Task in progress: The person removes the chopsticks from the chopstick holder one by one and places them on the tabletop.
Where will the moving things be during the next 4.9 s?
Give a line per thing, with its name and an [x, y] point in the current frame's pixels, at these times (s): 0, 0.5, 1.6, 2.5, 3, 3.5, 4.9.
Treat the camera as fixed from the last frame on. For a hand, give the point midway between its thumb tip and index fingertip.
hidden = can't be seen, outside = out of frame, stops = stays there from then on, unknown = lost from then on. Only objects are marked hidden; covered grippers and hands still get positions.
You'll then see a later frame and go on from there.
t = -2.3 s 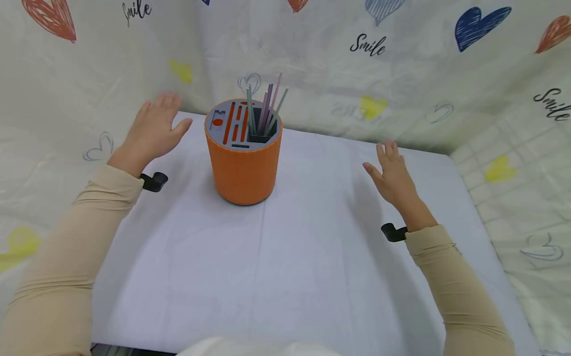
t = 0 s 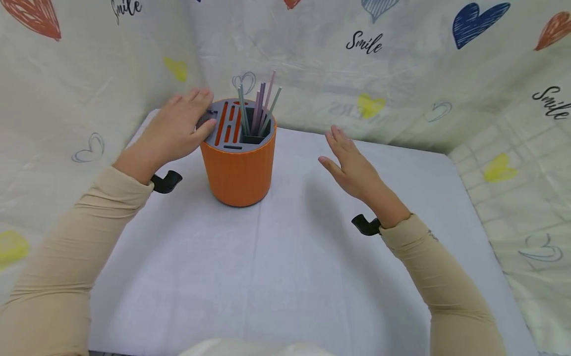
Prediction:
pale green chopstick: [270, 112] [270, 112] [270, 112] [270, 111] [271, 106] [279, 92] [310, 152]
left hand: [220, 106] [235, 113] unknown
right hand: [332, 145] [313, 138] [283, 110] [275, 105] [278, 97] [291, 69] [327, 111]

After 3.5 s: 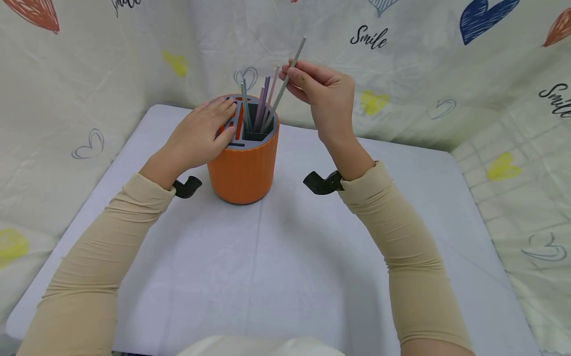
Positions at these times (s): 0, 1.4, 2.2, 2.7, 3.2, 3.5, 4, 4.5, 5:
pale green chopstick: [283, 88] [314, 150] [296, 188] [293, 195] [292, 199] stops
right hand: [295, 65] [331, 108] [307, 155] [304, 164] [302, 168] [303, 170] [309, 163] [307, 123] [294, 93]

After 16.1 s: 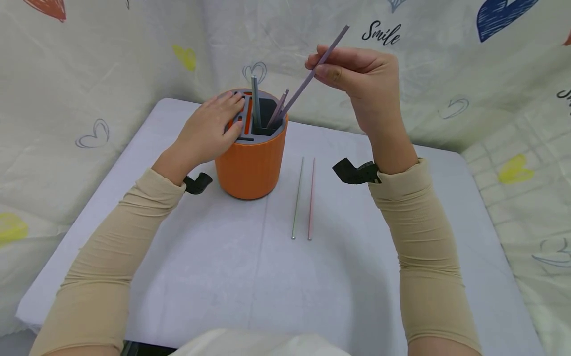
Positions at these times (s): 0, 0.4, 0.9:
purple chopstick: [311, 75] [332, 57] [364, 63]
right hand: [326, 59] [354, 34] [392, 31]

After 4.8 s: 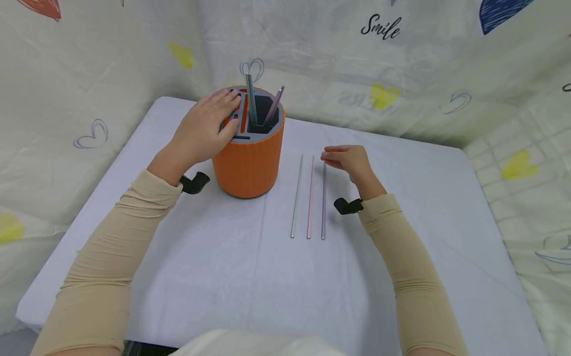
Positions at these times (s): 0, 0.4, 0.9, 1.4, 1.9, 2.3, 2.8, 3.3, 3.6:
purple chopstick: [275, 105] [275, 105] [275, 105] [275, 105] [275, 105] [276, 103] [288, 90] [305, 70] hidden
right hand: [333, 150] [318, 131] [305, 106] [290, 102] [280, 105] [281, 103] [294, 83] [316, 55] unknown

